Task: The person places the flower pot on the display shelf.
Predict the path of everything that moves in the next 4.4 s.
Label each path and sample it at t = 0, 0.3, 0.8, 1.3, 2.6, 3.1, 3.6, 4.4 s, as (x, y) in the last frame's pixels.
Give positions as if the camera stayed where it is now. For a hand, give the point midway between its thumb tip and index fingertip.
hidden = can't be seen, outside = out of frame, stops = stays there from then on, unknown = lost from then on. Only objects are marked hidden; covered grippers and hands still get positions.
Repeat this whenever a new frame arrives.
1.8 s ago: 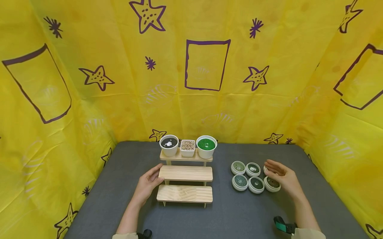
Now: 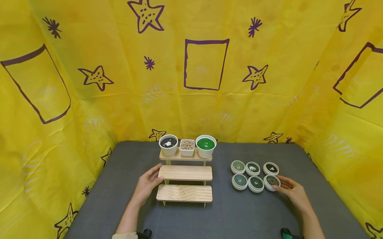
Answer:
round white pot with brown-spotted dark top: (272, 183) (272, 183) (272, 182) (275, 180) (250, 171) (237, 170) (226, 168) (207, 172)
right hand: (275, 183) (273, 183) (273, 183) (278, 182) (252, 172) (238, 171) (226, 170) (207, 173)

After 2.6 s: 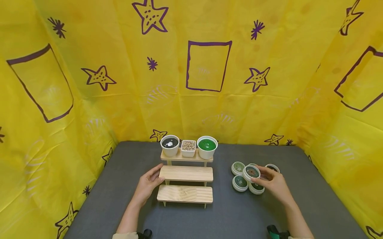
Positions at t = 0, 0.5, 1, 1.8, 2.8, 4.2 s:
round white pot with brown-spotted dark top: (251, 173) (239, 171) (227, 169) (209, 172) (189, 170) (172, 169)
right hand: (253, 174) (239, 172) (227, 171) (208, 173) (187, 172) (168, 170)

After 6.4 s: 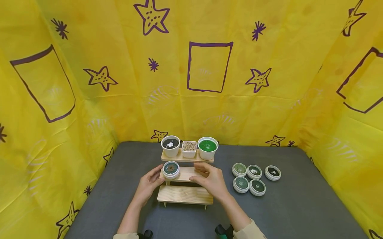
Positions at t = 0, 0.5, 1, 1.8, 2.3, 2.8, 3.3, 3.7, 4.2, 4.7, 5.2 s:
round white pot with dark green top: (257, 187) (257, 187) (257, 187) (257, 187) (257, 187) (257, 187) (257, 187) (257, 187) (259, 186) (260, 180) (251, 176)
right hand: (189, 173) (203, 174) (221, 172) (251, 172) (260, 178) (258, 182) (256, 186) (256, 187) (257, 185) (260, 179) (251, 175)

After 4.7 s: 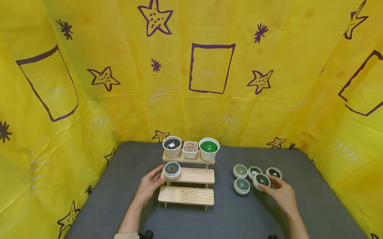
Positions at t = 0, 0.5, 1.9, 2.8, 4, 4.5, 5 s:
round white pot with dark green top: (262, 181) (253, 177) (211, 173) (192, 171) stops
right hand: (261, 181) (252, 177) (209, 173) (188, 173) (186, 172) (188, 172) (198, 172)

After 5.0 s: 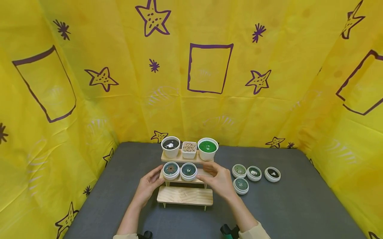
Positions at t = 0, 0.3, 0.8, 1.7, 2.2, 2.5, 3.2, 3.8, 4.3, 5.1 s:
round white pot with gray-green top: (241, 185) (241, 185) (241, 185) (241, 185) (241, 185) (241, 185) (240, 185) (238, 183) (229, 175) (215, 173)
right hand: (197, 172) (205, 173) (223, 174) (242, 179) (242, 184) (240, 186) (239, 187) (237, 184) (229, 177) (214, 175)

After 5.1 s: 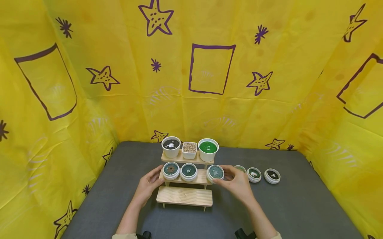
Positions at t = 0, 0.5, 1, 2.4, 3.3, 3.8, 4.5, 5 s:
round white pot with gray-green top: (215, 173) (208, 174) stops
right hand: (214, 175) (206, 176) (205, 175) (214, 174) (248, 171) (267, 171) (275, 175) (275, 177)

